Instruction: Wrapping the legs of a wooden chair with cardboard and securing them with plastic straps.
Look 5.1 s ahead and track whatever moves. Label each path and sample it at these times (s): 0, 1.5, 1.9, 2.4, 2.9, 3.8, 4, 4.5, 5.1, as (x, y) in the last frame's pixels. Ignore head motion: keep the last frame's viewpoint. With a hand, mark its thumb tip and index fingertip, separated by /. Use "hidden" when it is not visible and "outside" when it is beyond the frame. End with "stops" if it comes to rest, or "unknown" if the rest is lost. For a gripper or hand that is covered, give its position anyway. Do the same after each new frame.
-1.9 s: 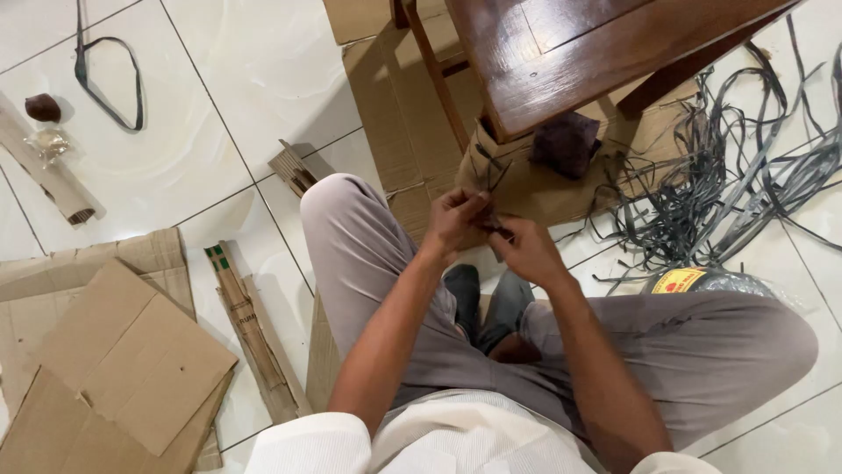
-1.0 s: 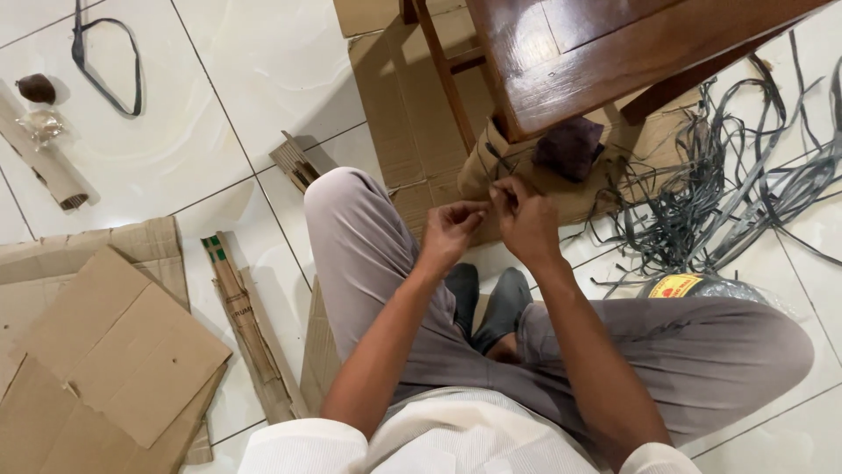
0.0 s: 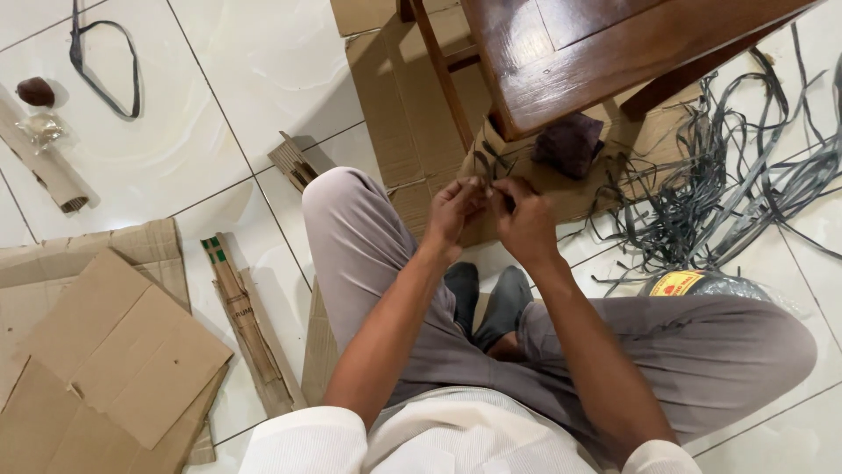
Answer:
left hand: (474, 180)/(480, 187) (442, 174)/(440, 162) (444, 156)/(442, 152) (451, 191)/(464, 174) (462, 183)/(464, 175) (478, 164)/(478, 174) (476, 165)/(477, 176) (474, 168)/(476, 175) (469, 171)/(471, 169)
right hand: (492, 194)/(495, 185) (518, 179)/(521, 168) (524, 188)/(515, 178) (490, 187)/(487, 174) (491, 188)/(484, 175) (490, 187)/(491, 184) (490, 181)/(497, 180) (486, 180)/(487, 173) (480, 190)/(481, 180)

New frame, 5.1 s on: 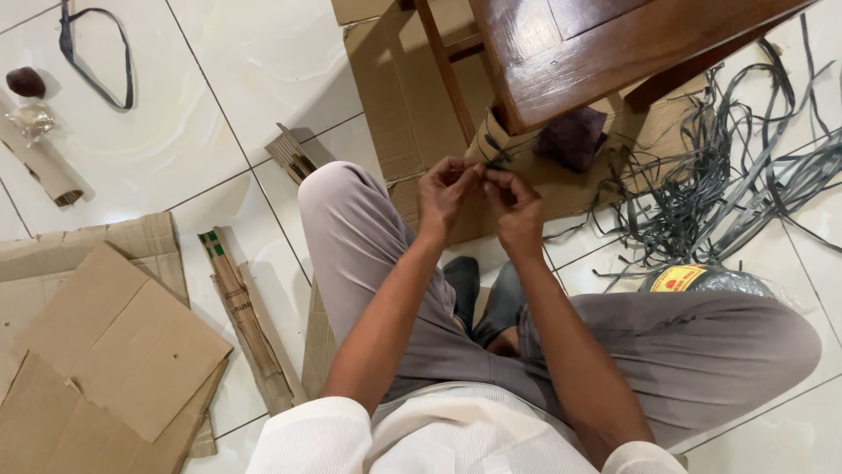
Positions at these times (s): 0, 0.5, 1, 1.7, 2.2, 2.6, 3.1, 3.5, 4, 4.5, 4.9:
dark plastic strap: hidden hidden hidden hidden hidden (638, 255) (642, 255) (559, 212) (515, 233) (524, 226) (563, 189)
left hand: (475, 167)/(477, 165) (479, 155)/(481, 153) (480, 163)/(483, 157) (510, 213)/(507, 203) (512, 281)/(508, 272) (511, 287)/(508, 279) (515, 287)/(510, 281) (518, 241)/(515, 234) (514, 215)/(509, 215) (524, 222)/(520, 226) (476, 176)/(479, 170)
right hand: (486, 186)/(487, 176) (490, 185)/(489, 177) (503, 185)/(493, 178) (522, 226)/(525, 221) (590, 245)/(591, 244) (635, 254)/(647, 252) (634, 259)/(639, 253) (556, 237)/(557, 223) (516, 249)/(525, 247) (530, 236)/(527, 235) (563, 207)/(563, 211)

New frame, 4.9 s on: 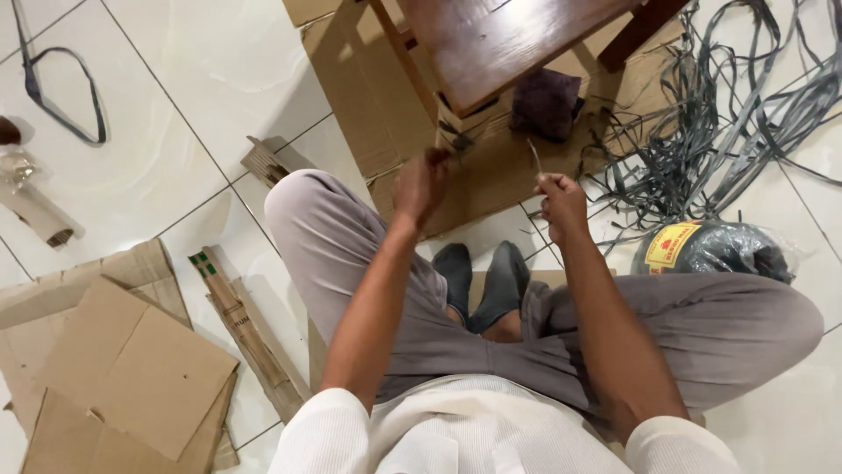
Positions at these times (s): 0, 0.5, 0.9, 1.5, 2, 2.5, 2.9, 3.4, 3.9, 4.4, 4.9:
dark plastic strap: (535, 159) (500, 119) (448, 121) (470, 147) (478, 156) (471, 157) (465, 153) (462, 149) stops
left hand: (445, 160)/(447, 153) (442, 99)/(447, 66) (441, 123)/(441, 118) (446, 147)/(449, 149) (467, 160)/(468, 166) (468, 164)/(470, 165) (468, 165)/(467, 168) (460, 173)/(463, 164) (455, 158)/(454, 156) (451, 148)/(457, 152) (456, 162)/(457, 147)
right hand: (538, 178)/(539, 181) (514, 102)/(515, 105) (521, 113)/(523, 119) (496, 150)/(496, 158) (481, 175)/(479, 178) (475, 185)/(476, 173) (466, 157)/(470, 153) (466, 153)/(471, 152) (469, 163)/(463, 153) (465, 155)/(465, 149) (465, 154)/(465, 148)

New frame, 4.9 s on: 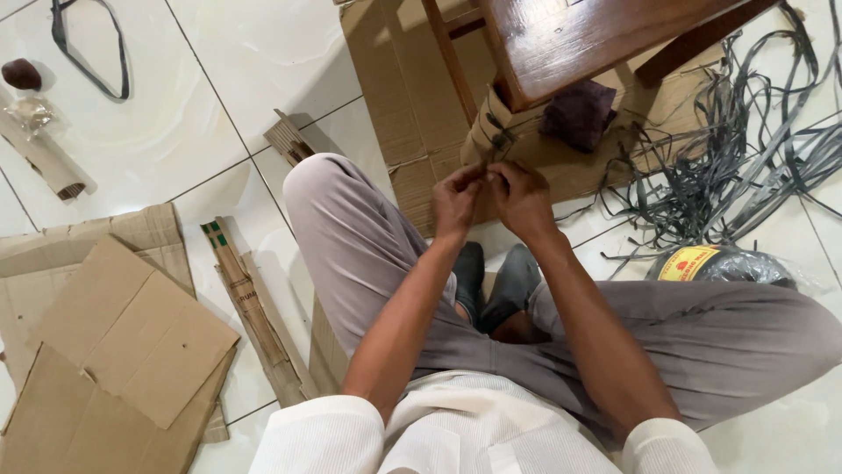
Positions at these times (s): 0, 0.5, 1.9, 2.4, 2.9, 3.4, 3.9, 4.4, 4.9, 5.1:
left hand: (480, 178)/(483, 163) (474, 174)/(470, 168) (461, 188)/(467, 174) (474, 170)/(466, 170) (470, 157)/(472, 161) stops
right hand: (494, 173)/(495, 168) (494, 177)/(498, 169) (489, 179)/(482, 167) (482, 174)/(479, 162) (484, 171)/(484, 163) (482, 172)/(484, 165) (485, 164)/(489, 158) (483, 164)/(489, 159) (481, 163)/(485, 157) (480, 164)/(481, 155)

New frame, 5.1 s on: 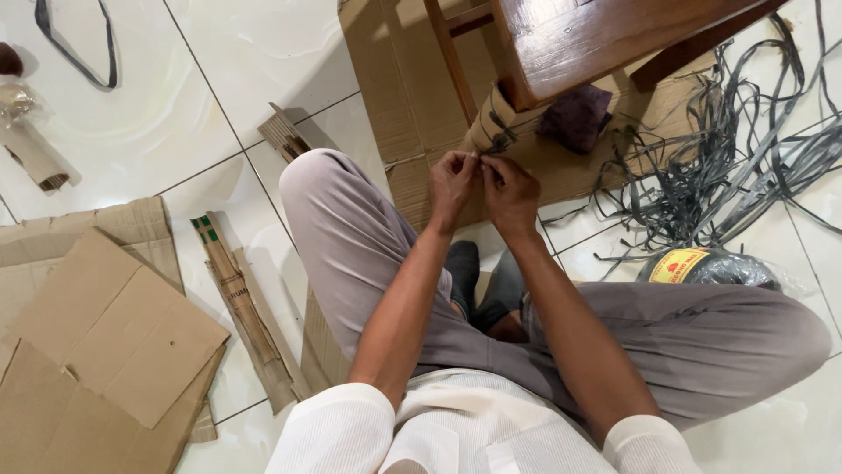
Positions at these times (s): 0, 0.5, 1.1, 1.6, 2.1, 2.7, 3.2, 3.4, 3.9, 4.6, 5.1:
left hand: (474, 154)/(477, 160) (463, 151)/(469, 160) (473, 163)/(476, 159) (467, 153)/(467, 150) (471, 158)/(469, 157) (481, 161)/(480, 168) (480, 165)/(470, 167) (482, 179)/(473, 180) (504, 243)/(498, 240) (503, 257)/(495, 255) (506, 257)/(498, 256)
right hand: (486, 165)/(487, 157) (480, 167)/(482, 158) (483, 166)/(484, 161) (492, 169)/(499, 169) (494, 187)/(498, 183) (491, 194)/(488, 192) (487, 211)/(486, 209) (496, 212)/(500, 212) (567, 207)/(569, 208) (634, 191)/(636, 189) (627, 195)/(629, 184)

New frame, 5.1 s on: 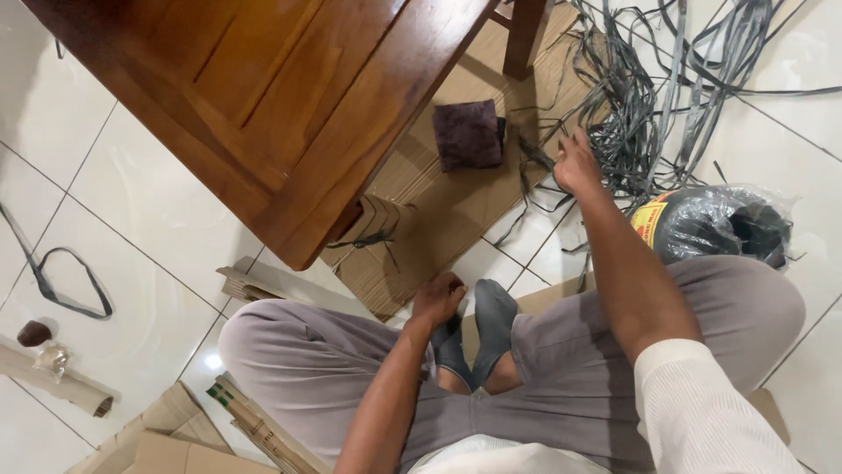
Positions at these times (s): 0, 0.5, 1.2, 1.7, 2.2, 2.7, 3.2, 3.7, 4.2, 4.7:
dark plastic strap: (563, 132) (562, 116) (472, 270) (436, 258) (410, 246) (408, 253) (422, 259) (443, 237) (419, 253) (394, 238)
left hand: (464, 288)/(460, 288) (464, 281)/(461, 279) (431, 260)/(409, 233) (433, 266)/(435, 255) (387, 254)/(383, 253) (359, 210)/(351, 197) (378, 214)/(379, 192) (362, 223)/(362, 221) (383, 231)/(386, 230) (395, 235)/(402, 236)
right hand: (563, 153)/(561, 139) (568, 118)/(571, 112) (457, 263)/(463, 267) (428, 243)/(428, 228) (424, 233)/(430, 237) (415, 179)/(413, 176) (379, 198)/(384, 191) (419, 193)/(426, 183) (411, 237)/(410, 236) (409, 257)/(405, 249)

